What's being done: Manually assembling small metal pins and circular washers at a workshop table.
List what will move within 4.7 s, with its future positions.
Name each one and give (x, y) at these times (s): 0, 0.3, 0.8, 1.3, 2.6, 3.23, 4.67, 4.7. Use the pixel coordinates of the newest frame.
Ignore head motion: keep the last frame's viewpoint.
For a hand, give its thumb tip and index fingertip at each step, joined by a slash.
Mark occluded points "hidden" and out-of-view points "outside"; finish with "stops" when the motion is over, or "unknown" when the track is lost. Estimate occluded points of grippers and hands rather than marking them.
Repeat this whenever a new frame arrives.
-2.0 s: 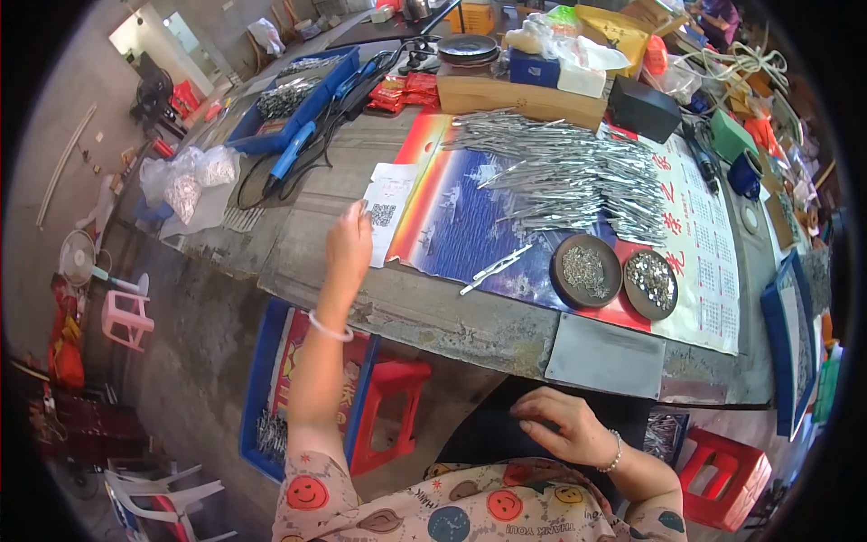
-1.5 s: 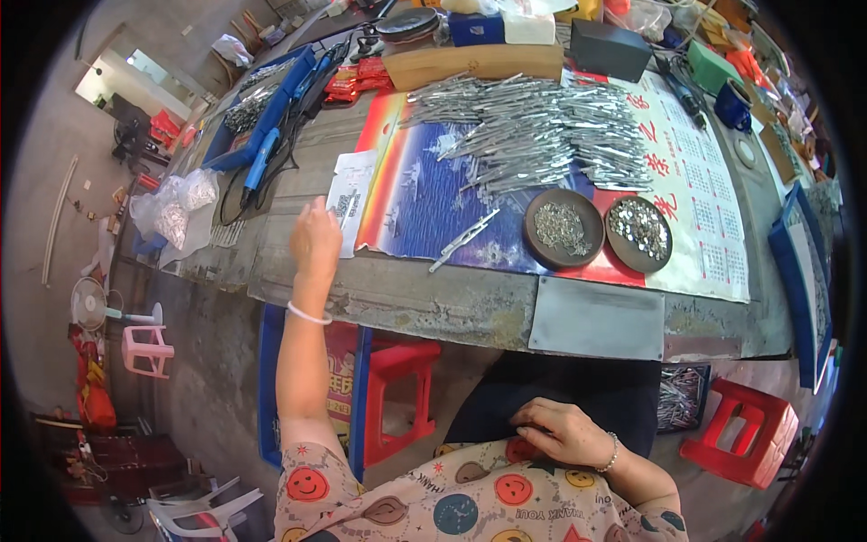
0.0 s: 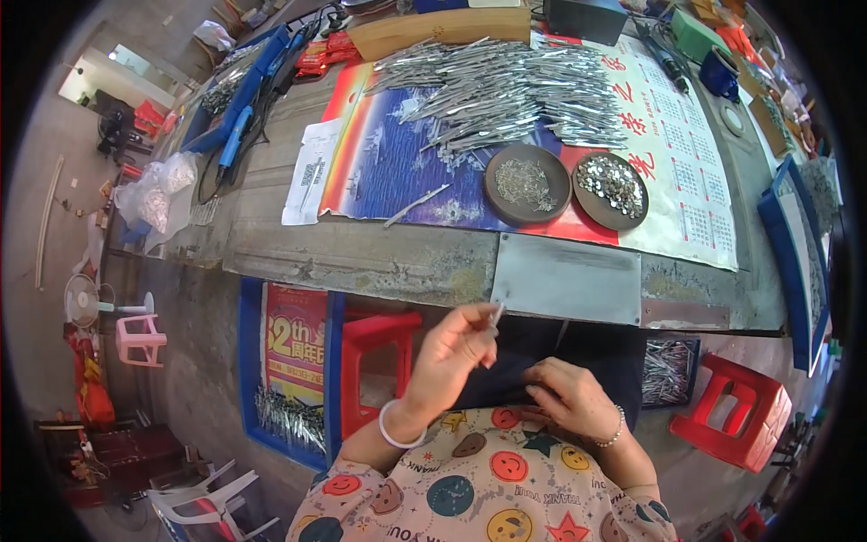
slim metal rod: (496, 318) (520, 354) (499, 355) (495, 351) (501, 354) (500, 361) (543, 387) (543, 385)
left hand: (491, 334)/(497, 312) (506, 358)/(523, 350) (485, 364)/(502, 355) (483, 362)/(495, 349) (492, 363)/(502, 354) (496, 371)/(501, 358) (522, 390)/(534, 379) (520, 389)/(532, 378)
right hand: (536, 391)/(532, 380) (584, 363)/(581, 348) (602, 267)/(600, 252) (543, 196)/(545, 180) (534, 177)/(539, 173) (545, 233)/(550, 239) (558, 373)/(563, 379) (557, 371)/(562, 378)

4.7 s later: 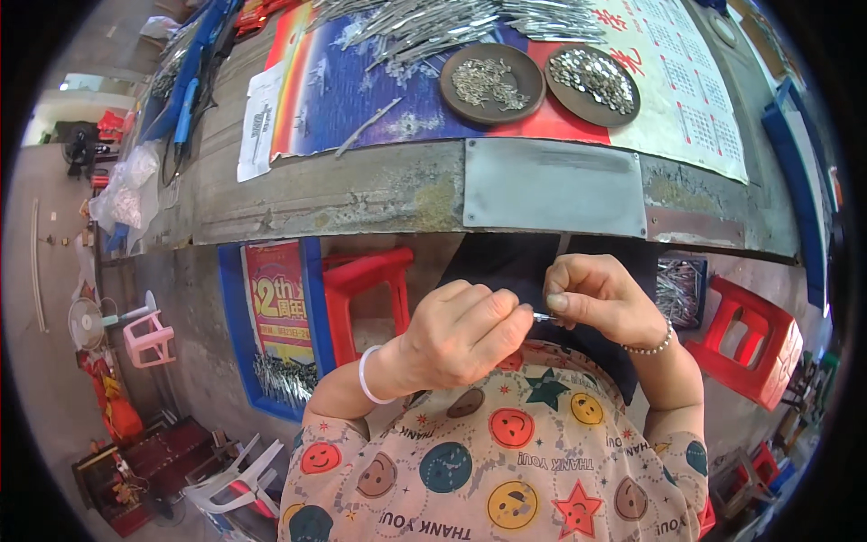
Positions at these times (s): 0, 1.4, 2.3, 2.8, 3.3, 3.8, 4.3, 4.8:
slim metal rod: (538, 316) (519, 319) (545, 301) (508, 316) (513, 301) (520, 303) (523, 306) (537, 277)
left hand: (511, 322)/(522, 309) (503, 321)/(510, 306) (522, 309)/(540, 282) (503, 322)/(511, 305) (506, 309)/(515, 292) (513, 311)/(524, 295) (515, 317)/(528, 303) (531, 286)/(538, 268)
right hand: (551, 298)/(559, 306) (536, 316)/(549, 309) (549, 316)/(561, 299) (605, 130)/(605, 113) (592, 121)/(605, 112) (595, 127)/(600, 115) (598, 121)/(595, 119) (575, 291)/(574, 272)

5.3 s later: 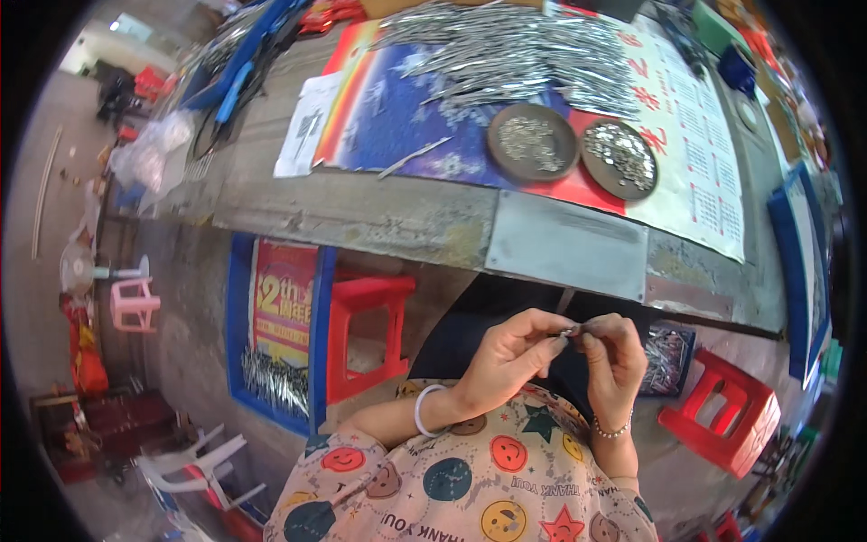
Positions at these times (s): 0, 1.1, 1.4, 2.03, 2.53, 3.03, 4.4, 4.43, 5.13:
slim metal rod: (565, 333) (560, 318) (565, 315) (569, 329) (583, 344) (586, 337) (574, 341) (574, 341) (599, 256)
left hand: (559, 343)/(572, 324) (550, 326)/(562, 312) (549, 328)/(564, 308) (558, 350)/(571, 318) (569, 367)/(586, 342) (573, 359)/(588, 337) (555, 368)/(564, 347) (555, 368)/(564, 347) (584, 262)/(605, 253)
right hand: (585, 336)/(589, 332) (575, 336)/(588, 332) (572, 336)/(586, 331) (569, 335)/(583, 332) (582, 349)/(593, 347) (583, 336)/(593, 341) (567, 332)/(621, 298) (571, 333)/(625, 300) (515, 349)/(522, 344)

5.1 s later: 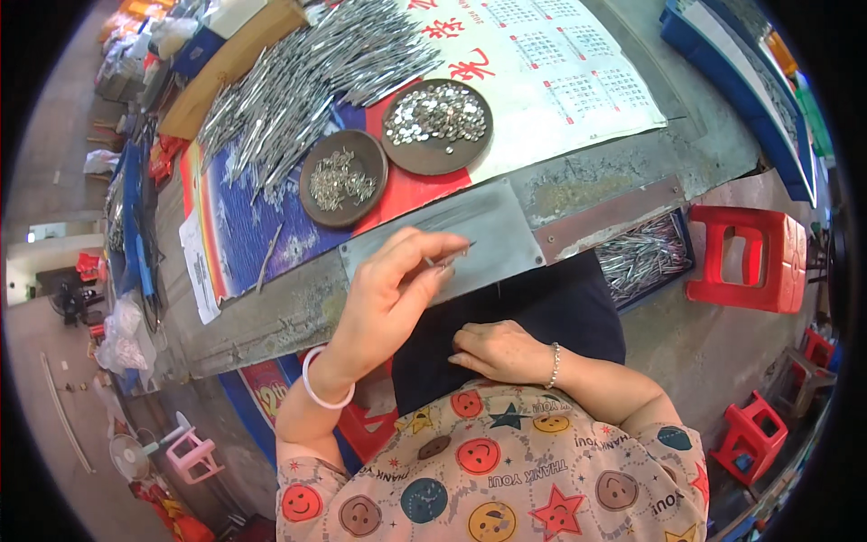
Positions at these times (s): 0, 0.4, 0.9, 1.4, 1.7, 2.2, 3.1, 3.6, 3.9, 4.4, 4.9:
slim metal rod: (452, 256) (479, 214) (416, 236) (460, 218) (449, 262) (487, 335) (460, 346) (452, 341) (445, 337) (443, 337) (459, 345)
left hand: (440, 273)/(458, 249) (451, 225)/(474, 212) (388, 251)/(411, 234) (434, 235)/(460, 218) (430, 293)/(444, 263) (476, 359)/(477, 320) (466, 368)/(453, 337) (456, 359)/(444, 329) (446, 360)/(434, 335) (448, 358)/(443, 335) (463, 364)/(452, 335)
right hand: (458, 362)/(467, 350) (462, 347)/(471, 338) (464, 343)/(470, 334) (462, 338)/(468, 329) (475, 356)/(480, 348) (481, 343)/(495, 335) (459, 332)/(468, 323) (451, 325)/(458, 314) (447, 345)/(454, 331) (442, 338)/(460, 335) (458, 334)/(469, 330)

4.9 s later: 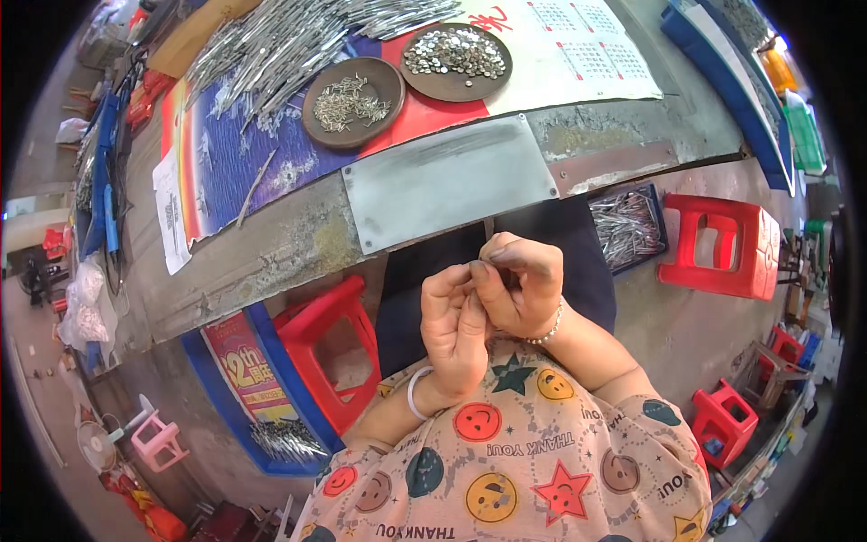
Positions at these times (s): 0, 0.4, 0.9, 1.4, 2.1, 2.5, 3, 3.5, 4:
slim metal rod: (475, 275) (462, 271) (450, 262) (464, 271) (481, 281) (476, 261) (460, 257) (464, 252) (512, 256)
left hand: (477, 299)/(465, 266) (462, 291)/(452, 262) (450, 288)/(438, 258) (462, 298)/(446, 268) (477, 302)/(457, 268) (480, 294)/(460, 251) (467, 286)/(452, 258) (466, 285)/(452, 258) (502, 286)/(494, 229)
right hand: (474, 263)/(493, 252) (470, 254)/(472, 240) (458, 272)/(463, 255) (460, 272)/(473, 264) (476, 260)/(479, 270) (474, 272)/(483, 265) (463, 255)/(468, 259) (470, 264)/(471, 254) (526, 233)/(515, 232)

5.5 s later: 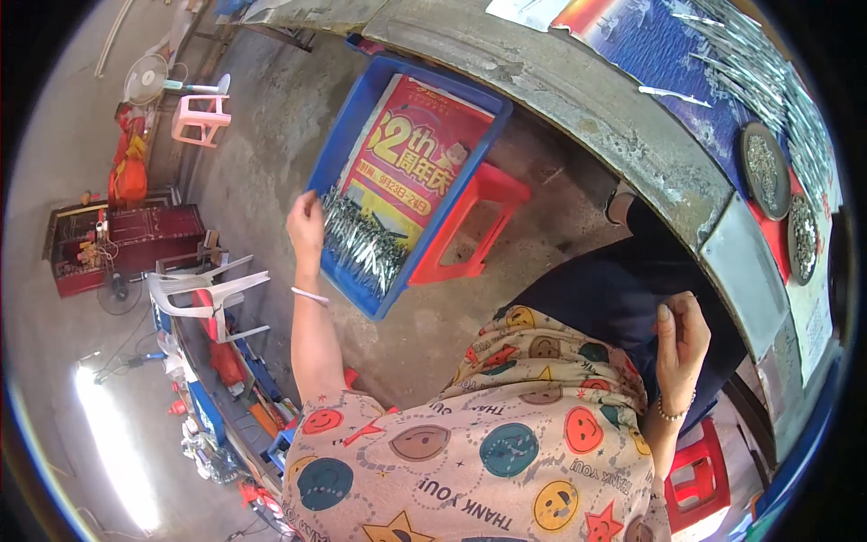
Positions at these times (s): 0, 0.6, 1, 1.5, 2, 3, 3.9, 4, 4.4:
slim metal rod: (673, 95) (690, 99) (702, 97) (684, 332) (686, 354) (708, 329) (685, 366) stops
left hand: (316, 200)/(313, 194) (671, 106)/(686, 95) (681, 108)/(704, 94) (680, 344)/(693, 334) (685, 366)/(695, 359) (700, 343)/(709, 340) (670, 361)/(691, 356) (665, 360)/(687, 355) (661, 361)/(686, 353)
right hand: (662, 308)/(668, 314) (629, 332)/(640, 329) (651, 344)/(658, 336) (778, 192)/(784, 180) (772, 170)/(778, 170) (787, 189)/(787, 172) (707, 359)/(713, 349) (706, 359)/(713, 350) (699, 361)/(708, 355)

